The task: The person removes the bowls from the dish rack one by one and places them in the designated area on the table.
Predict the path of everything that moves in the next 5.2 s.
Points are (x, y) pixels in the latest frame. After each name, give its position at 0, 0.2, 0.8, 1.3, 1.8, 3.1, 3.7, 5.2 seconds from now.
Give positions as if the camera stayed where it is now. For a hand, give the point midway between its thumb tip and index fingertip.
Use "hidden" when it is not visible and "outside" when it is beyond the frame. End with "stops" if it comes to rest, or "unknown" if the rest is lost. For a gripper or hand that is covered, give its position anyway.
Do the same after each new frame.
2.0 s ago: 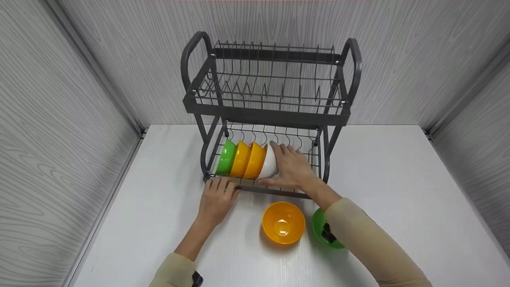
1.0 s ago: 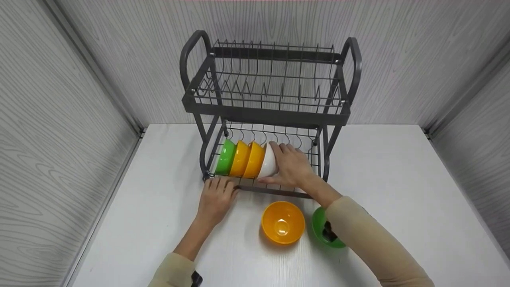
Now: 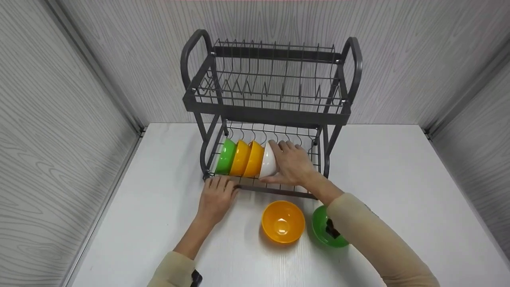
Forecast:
white bowl: (269, 162) (269, 162) (270, 162) (271, 163) (273, 164) (275, 176) (274, 178) (274, 191)
right hand: (262, 157) (262, 157) (262, 157) (264, 158) (266, 159) (269, 172) (270, 174) (270, 188)

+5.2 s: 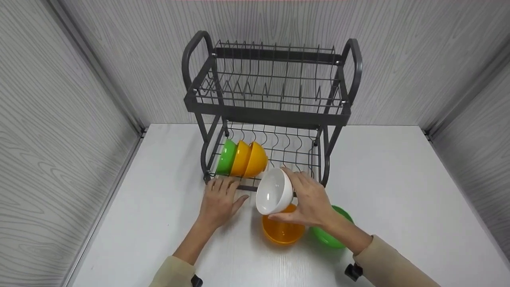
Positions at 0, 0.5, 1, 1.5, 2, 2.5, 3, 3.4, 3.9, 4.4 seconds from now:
white bowl: (274, 191) (273, 194) (273, 196) (271, 198) (271, 199) (270, 200) (264, 200) (255, 200) (246, 202) (240, 203)
left hand: (240, 185) (250, 200) (258, 207) (260, 211) (259, 214) (257, 213) (252, 215) (244, 214) (235, 216) (231, 216)
right hand: (271, 188) (271, 191) (269, 193) (267, 195) (269, 195) (268, 197) (273, 196) (281, 189) (290, 189) (294, 190)

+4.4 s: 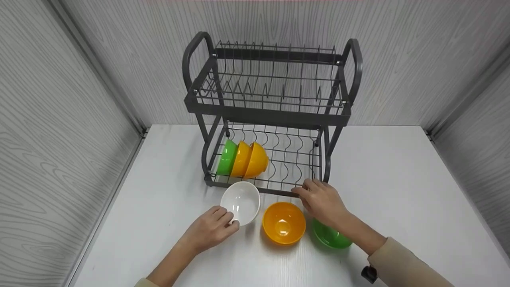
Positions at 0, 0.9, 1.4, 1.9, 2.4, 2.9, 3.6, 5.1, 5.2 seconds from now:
white bowl: (241, 203) (235, 213) (237, 216) stops
left hand: (231, 217) (226, 225) (227, 229) (229, 231) (231, 232) (230, 232) (231, 231) (220, 189) (219, 187)

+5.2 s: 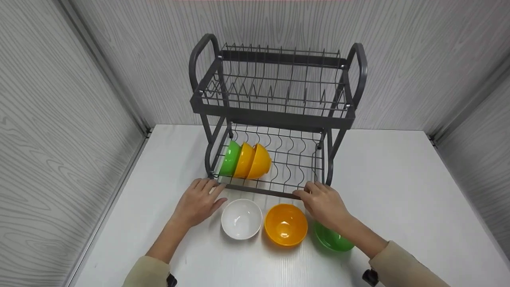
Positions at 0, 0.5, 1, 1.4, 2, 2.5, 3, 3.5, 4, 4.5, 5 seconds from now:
right hand: (296, 192) (296, 192) (295, 193) (288, 188) (274, 175) (264, 166) (257, 161) (254, 157) (250, 157) stops

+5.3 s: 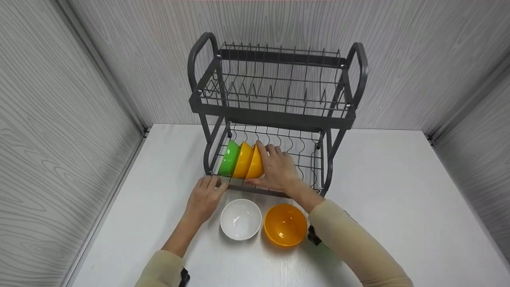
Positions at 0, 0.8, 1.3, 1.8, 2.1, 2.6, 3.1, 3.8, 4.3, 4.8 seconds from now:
orange bowl: (257, 163) (256, 163) (256, 162) (257, 162) (259, 162) (265, 161) (267, 163) (271, 175) (273, 181) (280, 186)
right hand: (248, 157) (248, 157) (248, 158) (250, 157) (252, 156) (257, 155) (260, 158) (263, 170) (267, 176) (274, 182)

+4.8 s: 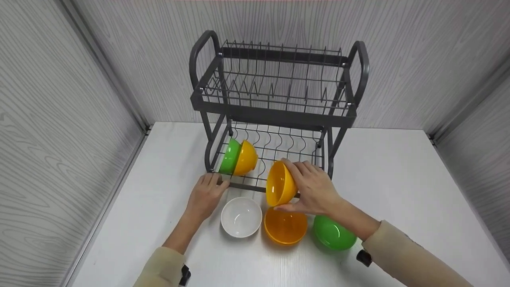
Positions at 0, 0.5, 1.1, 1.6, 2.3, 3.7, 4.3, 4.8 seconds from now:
orange bowl: (280, 184) (283, 190) (285, 196) (284, 199) (283, 201) (282, 203) (284, 208) (286, 212)
left hand: (219, 178) (224, 180) (237, 190) (254, 202) (269, 215) (270, 218) (270, 220) (271, 223)
right hand: (275, 179) (277, 185) (280, 192) (280, 195) (280, 197) (281, 199) (283, 203) (284, 208)

